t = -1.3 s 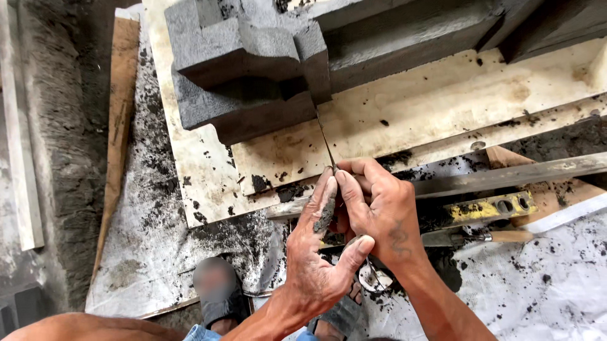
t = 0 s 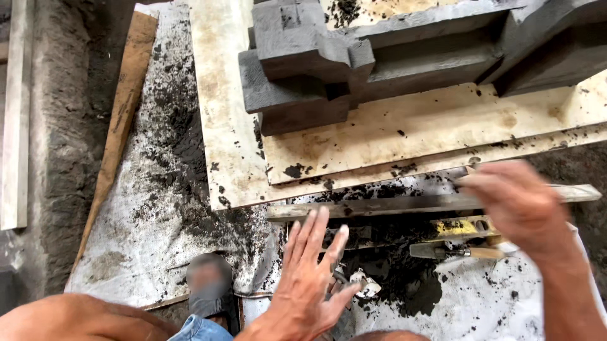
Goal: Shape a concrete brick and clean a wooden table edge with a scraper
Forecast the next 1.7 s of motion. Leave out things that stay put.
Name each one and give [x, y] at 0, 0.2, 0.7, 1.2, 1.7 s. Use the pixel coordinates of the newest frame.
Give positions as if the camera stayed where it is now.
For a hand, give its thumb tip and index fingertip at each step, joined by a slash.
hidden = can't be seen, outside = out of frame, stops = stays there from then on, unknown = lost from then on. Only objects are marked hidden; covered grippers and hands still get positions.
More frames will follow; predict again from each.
thin metal scraper blade: [463, 180] [454, 170] [332, 189] [319, 264] [334, 244]
left hand: [359, 287]/[343, 229] [283, 337]/[302, 303] [165, 236]/[174, 187] [248, 213]/[236, 137] [167, 284]/[228, 258]
right hand: [463, 197]/[461, 184] [471, 185]/[469, 173] [337, 208]/[333, 195] [328, 304]/[333, 278] [365, 253]/[366, 245]

